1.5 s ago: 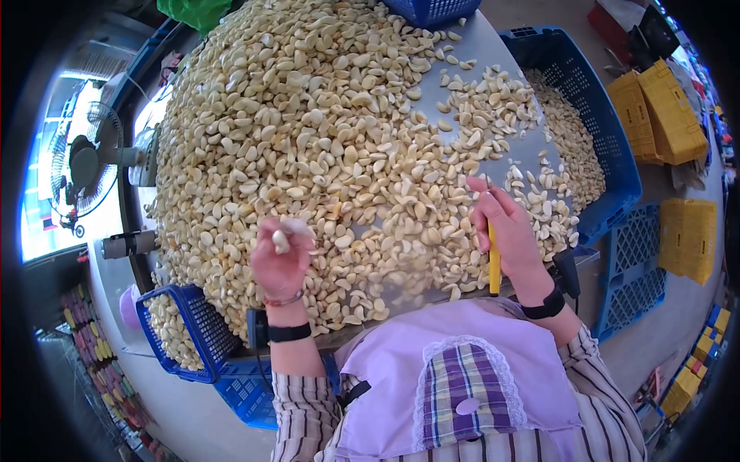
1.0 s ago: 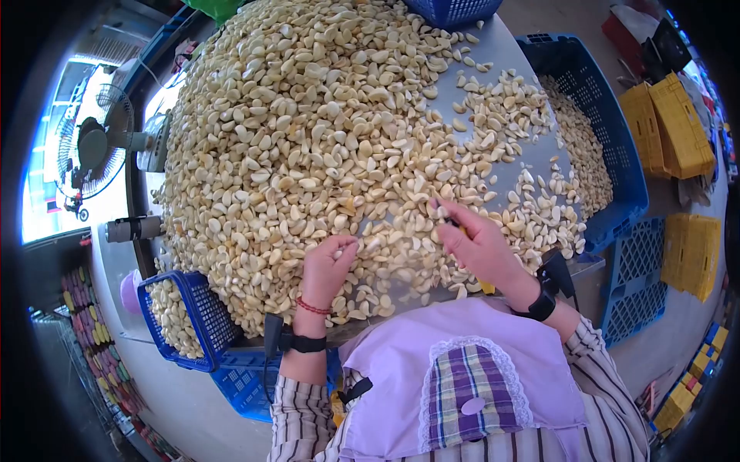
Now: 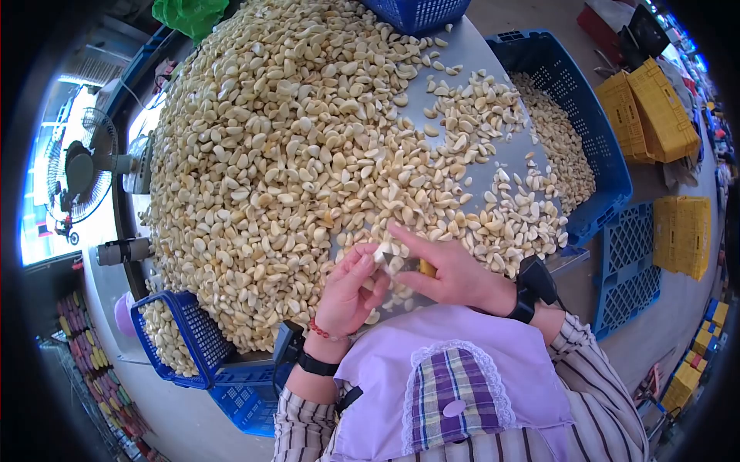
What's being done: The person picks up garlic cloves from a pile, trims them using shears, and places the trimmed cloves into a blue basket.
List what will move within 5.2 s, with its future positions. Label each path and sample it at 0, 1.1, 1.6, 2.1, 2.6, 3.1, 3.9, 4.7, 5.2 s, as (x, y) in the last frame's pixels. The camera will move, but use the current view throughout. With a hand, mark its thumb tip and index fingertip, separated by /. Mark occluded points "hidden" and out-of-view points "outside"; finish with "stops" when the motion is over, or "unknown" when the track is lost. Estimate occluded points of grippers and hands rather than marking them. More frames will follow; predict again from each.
yellow-handled trimming knife: (424, 266) (497, 227) (491, 243) (445, 262) (480, 268) (502, 245) (489, 259) (533, 230) (519, 219)
peeled garlic clove: hidden hidden (386, 218) (411, 238) (379, 257) hidden hidden hidden hidden
left hand: (365, 258)/(379, 244) (428, 246)/(421, 243) (383, 224)/(388, 206) (405, 261)/(404, 231) (358, 241)/(374, 246) (421, 245)/(416, 242) (414, 271)/(418, 265) (243, 249)/(245, 235) (272, 298)/(253, 280)
right hand: (403, 281)/(394, 225) (497, 180)/(476, 169) (482, 202)/(466, 185) (421, 275)/(417, 215) (461, 225)/(441, 200) (494, 207)/(477, 187) (462, 233)/(447, 207) (520, 192)/(510, 167) (507, 183)/(496, 163)

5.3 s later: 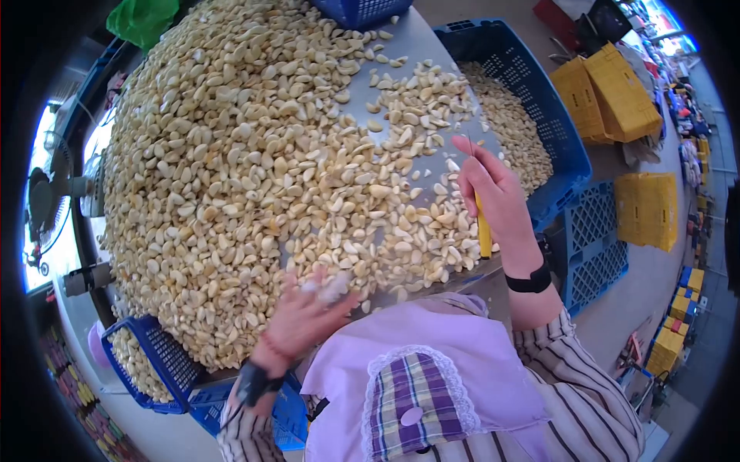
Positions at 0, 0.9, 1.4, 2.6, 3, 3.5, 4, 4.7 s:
yellow-handled trimming knife: (480, 206) (490, 209) (458, 217) (405, 225) (435, 223) (403, 263) (441, 227) (410, 240)
left hand: (334, 314)/(344, 293) (404, 260)/(404, 258) (336, 244)/(338, 236) (319, 227)/(311, 208) (355, 226)/(357, 213) (344, 267)/(342, 269) (335, 207)/(333, 197) (272, 202)/(273, 192)
right hand: (467, 165)/(453, 147) (486, 160)/(469, 147) (446, 174)/(430, 162) (377, 238)/(372, 193) (410, 199)/(404, 175) (376, 274)/(354, 233) (421, 195)/(407, 174) (381, 232)/(368, 205)

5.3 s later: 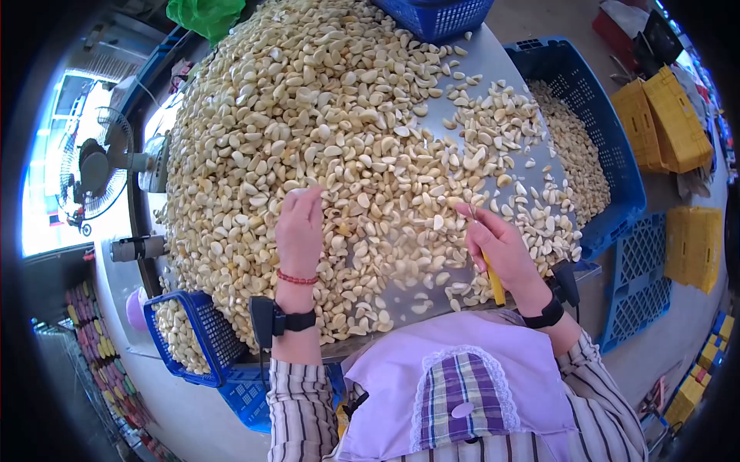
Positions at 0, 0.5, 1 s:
yellow-handled trimming knife: (486, 256) (474, 264) (454, 271)
left hand: (321, 203)/(320, 187) (350, 216)/(351, 207) (365, 289)/(370, 283)
right hand: (472, 227)/(458, 212) (449, 246)/(441, 225) (428, 282)/(412, 255)

